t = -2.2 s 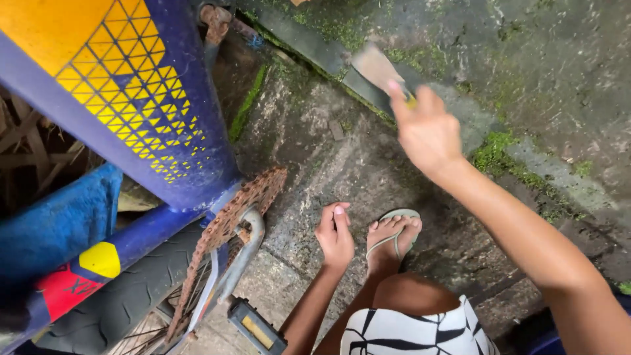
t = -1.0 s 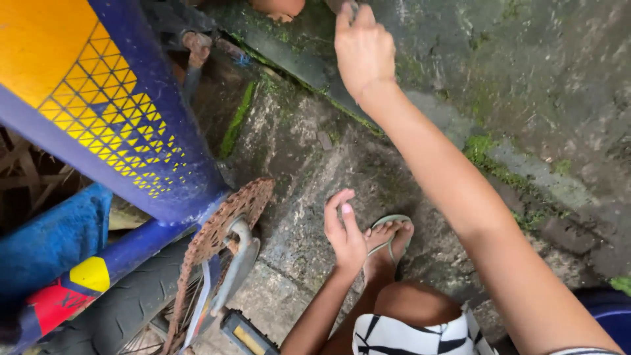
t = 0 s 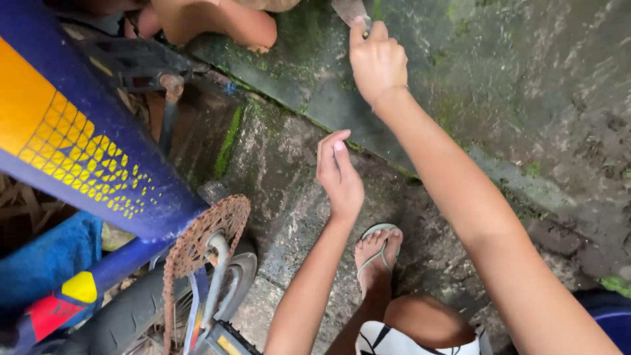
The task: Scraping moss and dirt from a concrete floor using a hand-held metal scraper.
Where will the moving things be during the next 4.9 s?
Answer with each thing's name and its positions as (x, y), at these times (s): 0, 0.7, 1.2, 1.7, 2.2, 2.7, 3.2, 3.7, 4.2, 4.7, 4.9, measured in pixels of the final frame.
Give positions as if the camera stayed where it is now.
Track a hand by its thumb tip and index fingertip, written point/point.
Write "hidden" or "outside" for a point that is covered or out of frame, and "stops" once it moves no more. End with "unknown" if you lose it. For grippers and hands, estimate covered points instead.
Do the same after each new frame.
metal scraper with black and yellow handle: (358, 20) (406, 36) (461, 41) (509, 61) outside (568, 104) (617, 78) outside outside outside (574, 213)
left hand: (337, 145)/(349, 132) (369, 128)/(384, 124) (386, 144)/(398, 137) (400, 128)/(412, 123) (444, 127)/(455, 137) (479, 113)/(492, 120) (536, 114)/(550, 110) (570, 120)/(572, 119) (607, 126)/(615, 127) (551, 150)/(557, 155) (522, 143)/(521, 154)
right hand: (373, 48)/(362, 19) (411, 46)/(408, 53) (451, 67)/(465, 41) (494, 98)/(514, 65) (581, 7)/outside (545, 132)/(573, 104) (587, 101)/(621, 79) outside (618, 146)/outside outside (557, 228)/(569, 220)

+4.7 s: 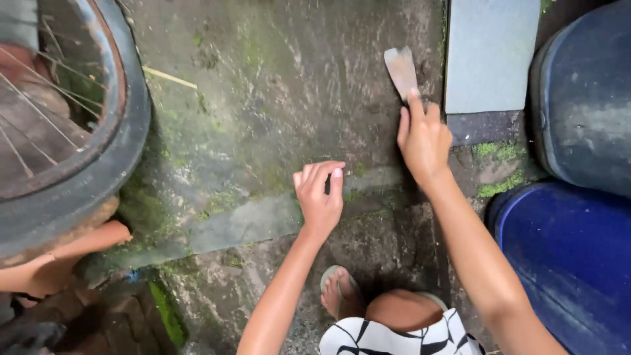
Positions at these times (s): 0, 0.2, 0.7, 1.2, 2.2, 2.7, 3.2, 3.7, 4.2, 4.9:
metal scraper with black and yellow handle: (410, 93) (405, 179) (351, 132) (348, 210) (344, 225) (357, 235) (360, 230) (412, 223) (424, 237) (422, 223)
left hand: (338, 168)/(346, 166) (313, 183)/(325, 185) (291, 194)/(305, 198) (261, 213)/(278, 217) (256, 231)/(273, 234) (271, 234)/(285, 237) (289, 233)/(301, 237) (319, 221)/(328, 227) (319, 227)/(329, 232) (316, 230)/(325, 235)
right hand: (406, 111)/(411, 97) (405, 199)/(407, 186) (354, 151)/(353, 140) (355, 229)/(351, 216) (353, 239)/(347, 230) (366, 250)/(360, 240) (369, 243)/(363, 235) (412, 236)/(414, 230) (431, 249)/(441, 240) (421, 232)/(443, 236)

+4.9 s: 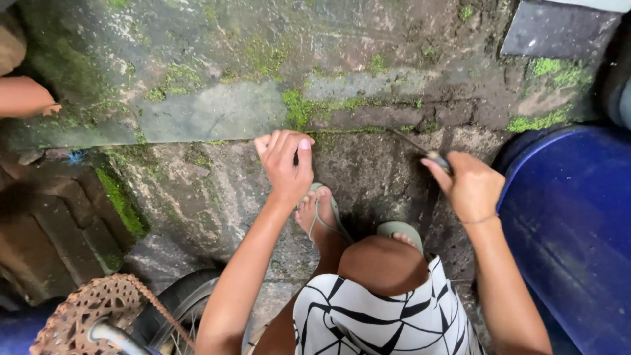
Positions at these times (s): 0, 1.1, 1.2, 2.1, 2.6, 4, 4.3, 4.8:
metal scraper with black and yellow handle: (429, 154) (394, 149) (395, 147) (351, 149) (374, 151) (337, 152) (393, 153) (393, 152)
left hand: (306, 138)/(314, 146) (286, 152)/(294, 158) (282, 153)/(292, 159) (269, 150)/(283, 154) (262, 143)/(278, 148) (216, 134)/(243, 139) (247, 135)/(270, 140) (280, 134)/(298, 141)
right hand: (425, 163)/(449, 172) (408, 164)/(417, 158) (403, 158)/(412, 151) (358, 158)/(363, 153) (384, 162)/(390, 157) (346, 161)/(351, 157) (398, 163)/(408, 160) (403, 161)/(407, 160)

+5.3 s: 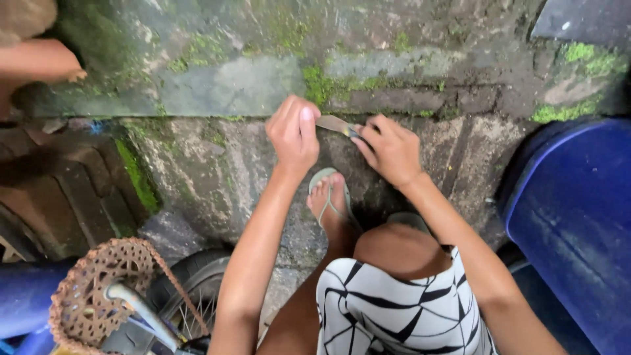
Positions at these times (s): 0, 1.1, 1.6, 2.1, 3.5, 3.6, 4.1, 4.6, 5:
metal scraper with black and yellow handle: (349, 129) (421, 127) (455, 126) (471, 130) (448, 128) (448, 132) (458, 143) (465, 138) (490, 143)
left hand: (306, 109)/(320, 119) (338, 112)/(347, 122) (336, 110)/(345, 122) (359, 110)/(365, 120) (366, 112)/(371, 122) (372, 109)/(375, 121) (388, 124)/(386, 135) stops
right hand: (357, 137)/(360, 133) (429, 140)/(443, 134) (467, 141)/(484, 135) (480, 141)/(499, 142) (466, 148)/(474, 144) (465, 152)/(468, 147) (448, 156)/(459, 163) (455, 144)/(473, 144) (484, 153)/(503, 161)

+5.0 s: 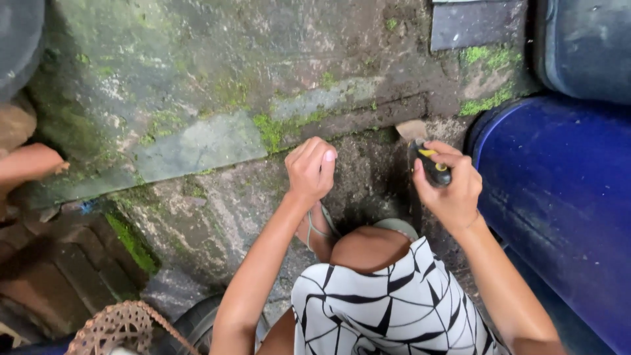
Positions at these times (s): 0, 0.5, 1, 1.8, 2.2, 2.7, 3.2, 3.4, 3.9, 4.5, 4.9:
metal scraper with black and yellow handle: (421, 149) (396, 156) (365, 159) (256, 199) (231, 187) (171, 201) (178, 214) (178, 218) (165, 218) (142, 226) (162, 220)
left hand: (329, 152)/(335, 160) (322, 157)/(328, 165) (302, 157)/(311, 166) (171, 212)/(199, 200) (182, 226)/(207, 213) (173, 236)/(195, 223) (179, 241)/(201, 230) (192, 242)/(211, 231) (204, 250)/(224, 238) (203, 256)/(225, 242) (205, 255)/(226, 244)
right hand: (419, 158)/(434, 162) (390, 169)/(405, 170) (363, 176)/(375, 172) (262, 220)/(258, 205) (231, 194)/(227, 185) (165, 210)/(166, 196) (177, 226)/(170, 214) (184, 225)/(167, 221) (170, 231)/(156, 228) (132, 243)/(137, 229) (170, 236)/(155, 233)

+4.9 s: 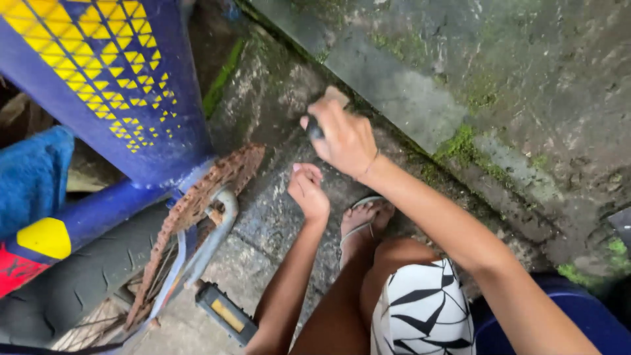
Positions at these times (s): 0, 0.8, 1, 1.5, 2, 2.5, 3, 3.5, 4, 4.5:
metal scraper with black and yellow handle: (325, 110) (310, 98) (296, 85) (292, 82) (294, 76) (416, 75) (477, 129) (421, 66) (420, 79) (412, 55)
left hand: (296, 165)/(321, 176) (299, 168)/(324, 177) (300, 170)/(324, 180) (301, 176)/(325, 183) (300, 175)/(325, 183) (301, 171)/(324, 177) (309, 171)/(332, 180) (326, 159)/(352, 167) (316, 126)/(346, 132) (321, 117)/(348, 122)
right hand: (310, 127)/(309, 113) (301, 109)/(298, 98) (283, 101)/(281, 86) (282, 100)/(279, 78) (284, 92)/(282, 71) (429, 65)/(440, 59) (496, 137)/(498, 128) (423, 82)/(423, 60) (426, 90)/(422, 71) (414, 69)/(414, 47)

